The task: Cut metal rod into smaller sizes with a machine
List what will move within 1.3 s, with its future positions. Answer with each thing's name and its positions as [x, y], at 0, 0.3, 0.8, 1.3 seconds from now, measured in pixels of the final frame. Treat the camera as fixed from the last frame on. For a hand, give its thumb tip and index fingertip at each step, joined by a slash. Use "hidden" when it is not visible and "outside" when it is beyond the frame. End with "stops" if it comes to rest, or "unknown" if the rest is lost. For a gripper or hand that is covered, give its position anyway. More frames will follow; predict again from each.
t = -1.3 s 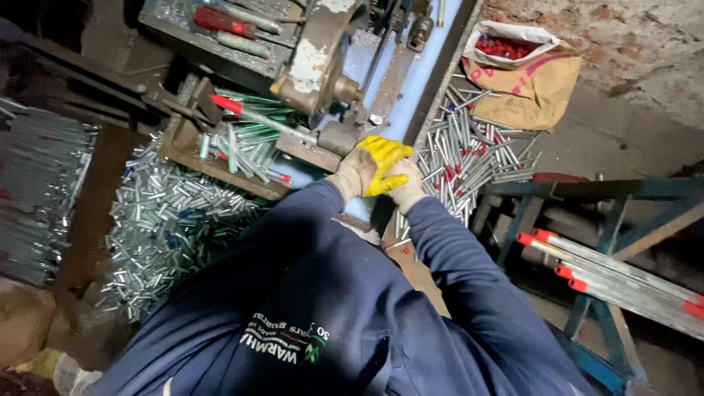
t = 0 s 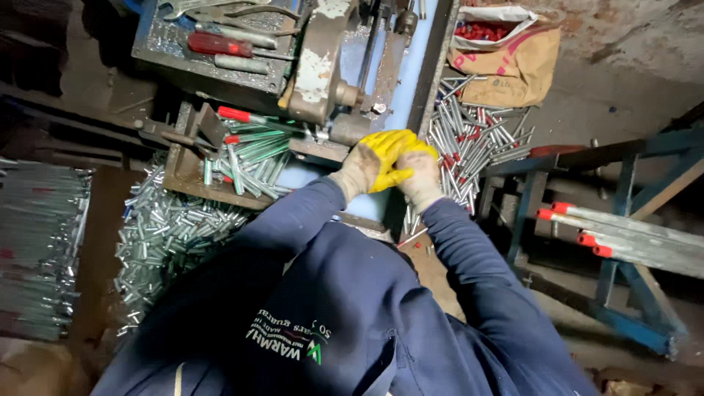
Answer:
left hand: [415, 175]/[410, 138] [356, 197]/[353, 186] [255, 115]/[251, 130] [250, 109]/[267, 111]

